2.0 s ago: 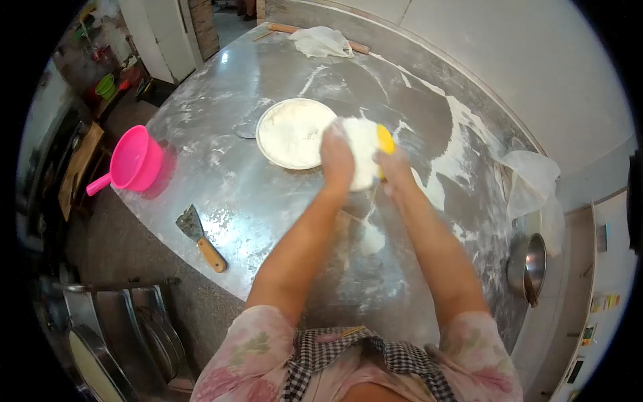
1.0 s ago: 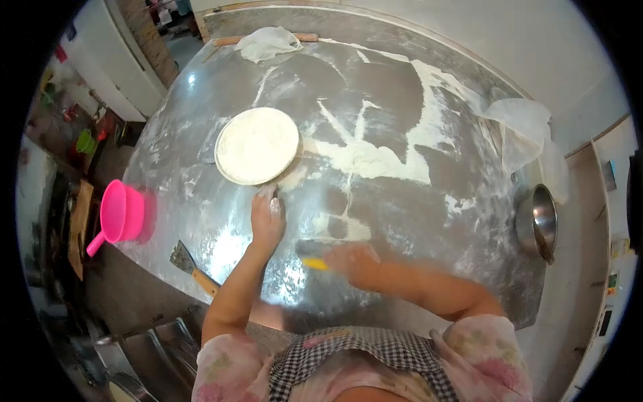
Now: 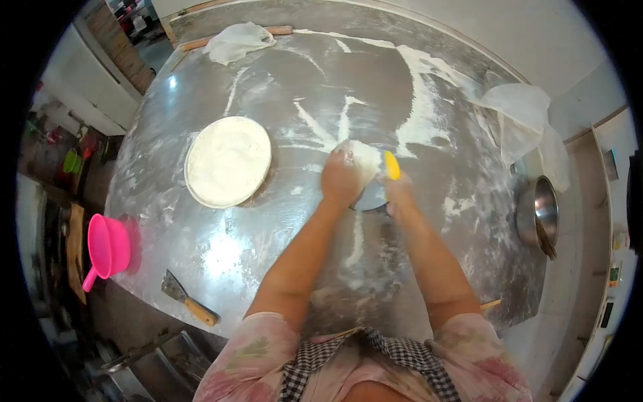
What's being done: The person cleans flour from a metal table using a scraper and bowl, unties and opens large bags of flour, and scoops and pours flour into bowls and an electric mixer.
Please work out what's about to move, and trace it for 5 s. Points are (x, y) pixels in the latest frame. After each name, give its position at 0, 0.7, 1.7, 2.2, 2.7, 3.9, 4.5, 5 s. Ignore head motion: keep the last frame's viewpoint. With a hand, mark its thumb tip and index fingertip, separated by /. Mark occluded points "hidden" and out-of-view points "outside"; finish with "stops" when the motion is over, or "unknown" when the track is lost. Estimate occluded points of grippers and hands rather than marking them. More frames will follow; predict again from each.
white bowl: (228, 162) (228, 162) (392, 164) (492, 332) outside outside outside outside
dough scraper with yellow handle: (382, 177) (274, 130) (436, 209) (521, 271) stops
left hand: (351, 158)/(346, 145) (190, 140)/(184, 124) (356, 184)/(360, 182) (473, 323)/(472, 313) outside (416, 392)/(417, 382) (411, 388)/(413, 380) outside/(469, 397)
right hand: (379, 179)/(385, 172) (269, 146)/(283, 131) (410, 243)/(420, 222) (486, 389)/(488, 364) outside outside outside outside

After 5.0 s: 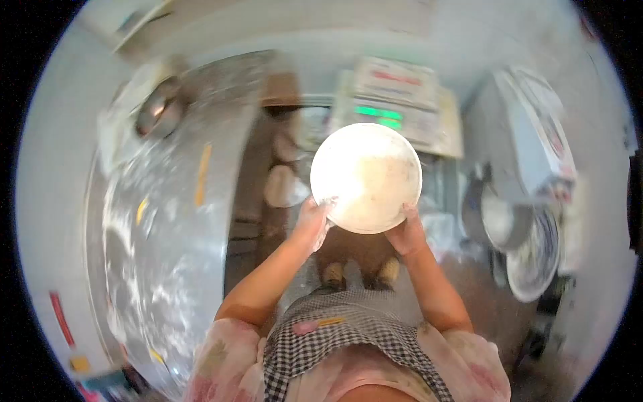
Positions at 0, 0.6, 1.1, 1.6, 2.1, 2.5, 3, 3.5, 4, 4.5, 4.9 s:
white bowl: (366, 178) (172, 302) (141, 315) (170, 316) (175, 320) (155, 325) (163, 300) (163, 294) (164, 293) (163, 284) (160, 288)
dough scraper with yellow handle: (149, 213) (149, 213) (150, 241) (146, 270) (151, 298) (163, 277) (179, 292) (162, 281) (156, 278) (161, 259) (184, 297)
left hand: (338, 197)/(336, 189) (172, 316)/(167, 312) (149, 328)/(152, 325) (169, 329)/(173, 327) (171, 330)/(174, 327) (154, 331)/(154, 327) (192, 311)/(186, 305) (190, 305)/(187, 300) (188, 302)/(185, 296) (156, 289)/(153, 284) (156, 298)/(154, 294)
right hand: (405, 203)/(389, 188) (190, 303)/(188, 295) (158, 243)/(143, 226) (144, 271)/(142, 260) (157, 292)/(156, 283) (161, 275)/(160, 264) (174, 291)/(173, 290) (161, 275)/(157, 270) (150, 270)/(151, 268) (154, 262)/(147, 257) (185, 289)/(177, 276)

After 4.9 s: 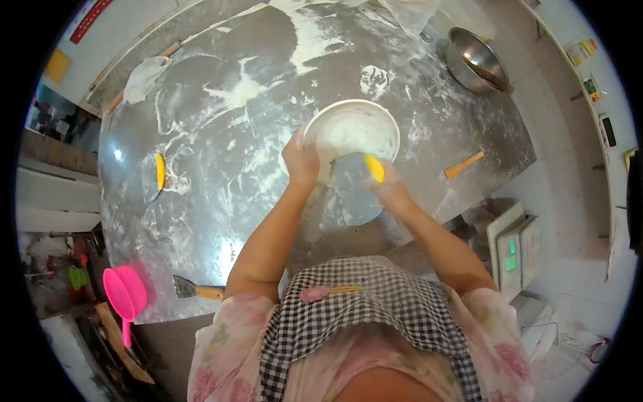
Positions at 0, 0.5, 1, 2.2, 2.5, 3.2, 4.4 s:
white bowl: (352, 141) (362, 142) (357, 140) (341, 129) (296, 99) (195, 122) (195, 122)
dough scraper with yellow handle: (359, 183) (410, 155) (408, 153) (358, 153) (426, 125) (289, 149) (326, 229)
left hand: (315, 132)/(313, 123) (328, 135)/(327, 119) (322, 138)/(324, 119) (308, 148)/(304, 139) (255, 113)/(252, 104) (223, 157)/(214, 153) (279, 193)/(256, 179)
right hand: (370, 179)/(377, 158) (416, 155)/(421, 142) (414, 153)/(419, 135) (370, 154)/(377, 138) (429, 125)/(436, 114) (302, 149)/(297, 146) (340, 229)/(331, 226)

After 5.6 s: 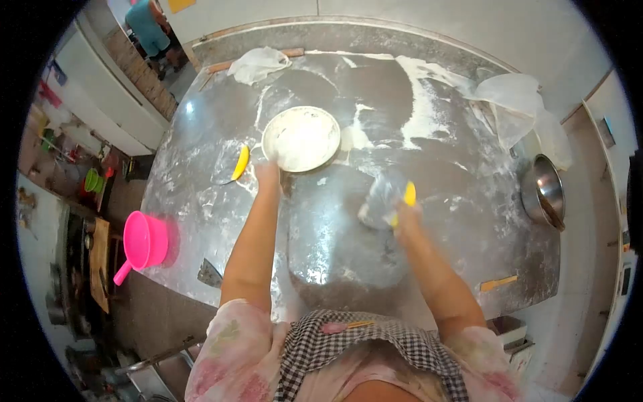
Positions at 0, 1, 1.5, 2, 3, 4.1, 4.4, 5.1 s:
white bowl: (300, 139) outside outside outside (486, 176) (468, 181) stops
dough scraper with yellow handle: (392, 203) (436, 205) stops
white printed flour sack: hidden hidden (411, 378) (411, 378) (411, 378) (431, 393) outside outside
left hand: (272, 152)/(265, 154) (505, 314)/(512, 302) (455, 352)/(460, 345) (450, 398)/(448, 390) (499, 222)/(492, 217) (383, 350)/(381, 346) (344, 362)/(342, 356) outside/(391, 370)
right hand: (394, 198)/(399, 197) outside outside outside (404, 393)/(400, 393) (418, 389)/(419, 390) outside unknown

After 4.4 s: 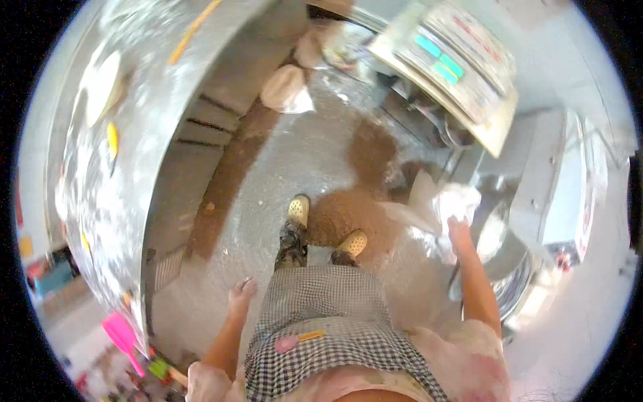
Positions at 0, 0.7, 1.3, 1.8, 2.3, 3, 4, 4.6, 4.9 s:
white bowl: (103, 88) (103, 88) (103, 88) (93, 97) (72, 88) stops
white printed flour sack: (442, 211) (104, 383) hidden hidden hidden (62, 307) (41, 281) (48, 243) (52, 219)
left hand: (252, 283)/(251, 278) (131, 347)/(96, 300) (91, 365)/(86, 347) unknown

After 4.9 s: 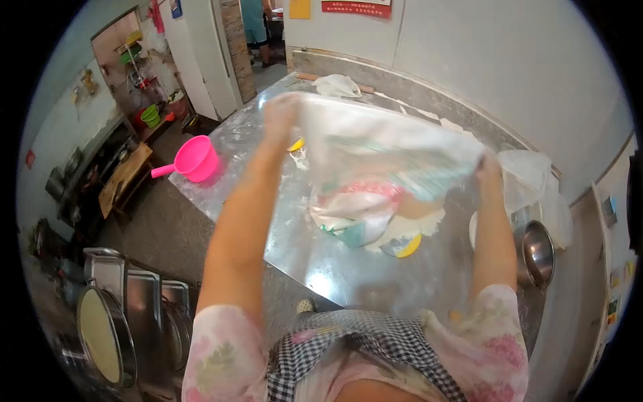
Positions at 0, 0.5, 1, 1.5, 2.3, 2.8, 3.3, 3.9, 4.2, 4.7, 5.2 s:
white printed flour sack: (380, 169) (355, 186) (367, 181) (392, 157) (430, 108) (420, 146) (468, 149) (579, 304) (577, 327) (573, 253) (565, 250)
left hand: (301, 99)/(304, 102) (311, 142)/(304, 135) (350, 164)/(346, 158) (331, 141)/(320, 122) (336, 195)/(333, 187) (368, 132)/(390, 143) (455, 180)/(458, 165) (549, 321)/(557, 298) (527, 297)/(536, 284) (522, 284)/(525, 272) (525, 280)/(529, 267)
right hand: (484, 149)/(484, 151) (408, 135)/(407, 131) (363, 193)/(381, 154) (418, 82)/(418, 82) (484, 65)/(484, 62) (447, 160)/(440, 158) (461, 163)/(459, 165) (561, 305)/(560, 304) (567, 331)/(566, 332) (566, 262)/(565, 263) (562, 273)/(565, 273)

